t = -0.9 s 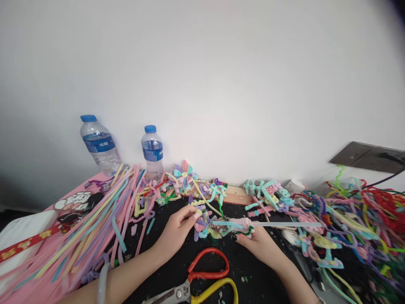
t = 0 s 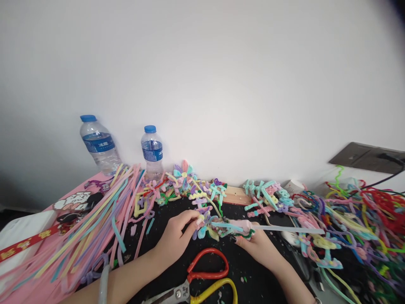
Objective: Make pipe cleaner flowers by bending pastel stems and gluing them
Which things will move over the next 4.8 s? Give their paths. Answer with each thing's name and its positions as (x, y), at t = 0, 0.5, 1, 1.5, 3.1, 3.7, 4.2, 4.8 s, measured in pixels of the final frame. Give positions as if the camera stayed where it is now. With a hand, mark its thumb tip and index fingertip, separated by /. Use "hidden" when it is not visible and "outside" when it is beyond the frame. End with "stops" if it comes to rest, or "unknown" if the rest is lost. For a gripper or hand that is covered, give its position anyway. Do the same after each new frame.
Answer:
left hand: (198, 220)/(203, 223) (197, 220)/(202, 222) (197, 219)/(201, 221) (198, 219)/(202, 220) (197, 217)/(200, 220) (194, 213)/(201, 212) (193, 215)/(199, 211) (197, 218)/(200, 214)
right hand: (233, 236)/(225, 227) (232, 237)/(229, 235) (233, 236)/(228, 228) (231, 236)/(228, 234) (232, 236)/(226, 229) (231, 226)/(228, 229) (233, 226)/(233, 234) (233, 226)/(236, 234)

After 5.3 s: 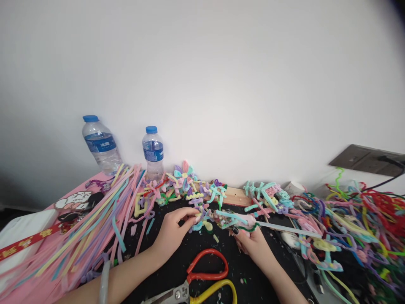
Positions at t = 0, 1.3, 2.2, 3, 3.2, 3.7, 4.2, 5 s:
pink hot glue gun: (244, 221) hidden (241, 226) (241, 226) (242, 228) (252, 220) (239, 214) (241, 217)
left hand: (197, 217)/(200, 216) (197, 222)/(201, 215) (198, 225)/(202, 220) (198, 224)/(203, 220) (198, 224)/(203, 219) (196, 218)/(198, 212) (196, 218)/(197, 213) (204, 232)/(206, 227)

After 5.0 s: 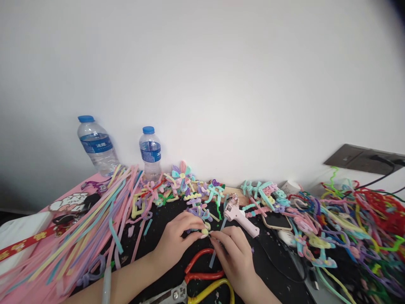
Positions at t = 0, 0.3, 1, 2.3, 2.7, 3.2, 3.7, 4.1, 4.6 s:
pastel pipe cleaner flower ornament: (199, 213) (199, 213) (200, 214) (203, 219) (205, 220) stops
left hand: (201, 232)/(204, 227) (201, 232)/(203, 227) (193, 217)/(195, 209) (199, 224)/(199, 210) (201, 226)/(201, 213) (201, 225)/(200, 212) (205, 231)/(204, 215) (205, 228)/(203, 213) (203, 227)/(201, 212)
right hand: (216, 240)/(210, 235) (215, 240)/(210, 236) (222, 235)/(216, 233) (215, 235)/(211, 239) (214, 234)/(212, 238) (214, 233)/(218, 234) (215, 231)/(218, 224) (214, 230)/(214, 229) (214, 231)/(214, 229)

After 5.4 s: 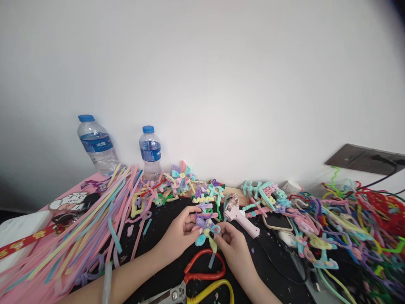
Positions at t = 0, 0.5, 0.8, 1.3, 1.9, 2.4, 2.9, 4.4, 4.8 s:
pastel pipe cleaner flower ornament: (206, 223) (206, 223) (206, 223) (206, 224) (205, 224) (204, 224) (203, 224) (199, 213) (199, 212)
left hand: (204, 228)/(203, 213) (206, 232)/(203, 214) (206, 233)/(204, 214) (206, 234)/(204, 215) (206, 234)/(204, 213) (206, 234)/(205, 215) (206, 236)/(206, 217) (199, 216)/(196, 205) (200, 216)/(195, 204)
right hand: (213, 232)/(213, 232) (211, 233)/(210, 233) (211, 235)/(209, 236) (210, 235)/(210, 241) (210, 235)/(210, 241) (210, 235)/(211, 242) (210, 237)/(209, 242) (229, 224)/(219, 228) (230, 224)/(219, 228)

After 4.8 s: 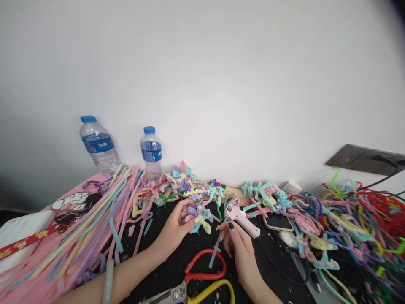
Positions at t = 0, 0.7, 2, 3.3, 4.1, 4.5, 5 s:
pastel pipe cleaner flower ornament: (199, 213) (199, 215) (198, 214) (197, 216) (201, 194) (208, 192) (203, 207)
left hand: (200, 217)/(196, 204) (201, 218)/(196, 205) (199, 216)/(195, 203) (198, 216)/(197, 204) (200, 198)/(201, 187) (206, 191)/(207, 184) (199, 208)/(200, 196)
right hand: (230, 224)/(220, 229) (231, 225)/(220, 231) (230, 225)/(219, 234) stops

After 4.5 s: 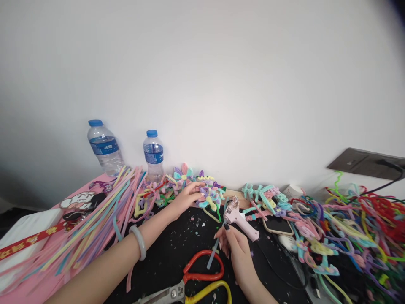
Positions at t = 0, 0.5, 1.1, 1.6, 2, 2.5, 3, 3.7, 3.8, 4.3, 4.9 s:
pastel pipe cleaner flower ornament: (208, 193) (202, 208) (200, 206) (199, 207) (200, 206) (203, 200) (208, 191) stops
pink and yellow pipe cleaner shape: (146, 203) (146, 203) (146, 203) (146, 203) (146, 203) (146, 203) (146, 203) (146, 203) (146, 203) (155, 195) (163, 195)
left hand: (205, 193)/(207, 185) (198, 209)/(200, 197) (196, 210)/(192, 190) (190, 198)/(192, 192) (190, 197)/(193, 191) (194, 192)/(196, 186) (201, 187)/(204, 182) (203, 202)/(204, 182) (197, 204)/(199, 201) (155, 198)/(146, 200) (169, 181)/(167, 184)

